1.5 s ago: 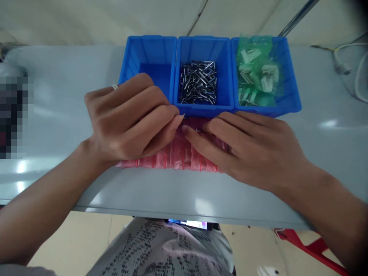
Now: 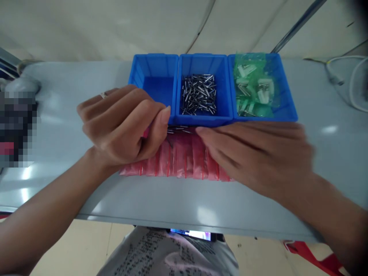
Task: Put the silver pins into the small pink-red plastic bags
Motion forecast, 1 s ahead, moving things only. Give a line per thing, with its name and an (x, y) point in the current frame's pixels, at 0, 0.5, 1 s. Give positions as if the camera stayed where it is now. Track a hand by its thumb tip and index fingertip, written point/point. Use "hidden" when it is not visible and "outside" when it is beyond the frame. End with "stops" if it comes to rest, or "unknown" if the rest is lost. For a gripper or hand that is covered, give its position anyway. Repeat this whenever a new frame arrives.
silver pin: (184, 130) (185, 132) (195, 128)
left hand: (156, 113)/(158, 119) (181, 136)/(182, 115) (181, 141)/(177, 126)
right hand: (205, 141)/(195, 137) (205, 138)/(195, 134) (219, 127)/(219, 121)

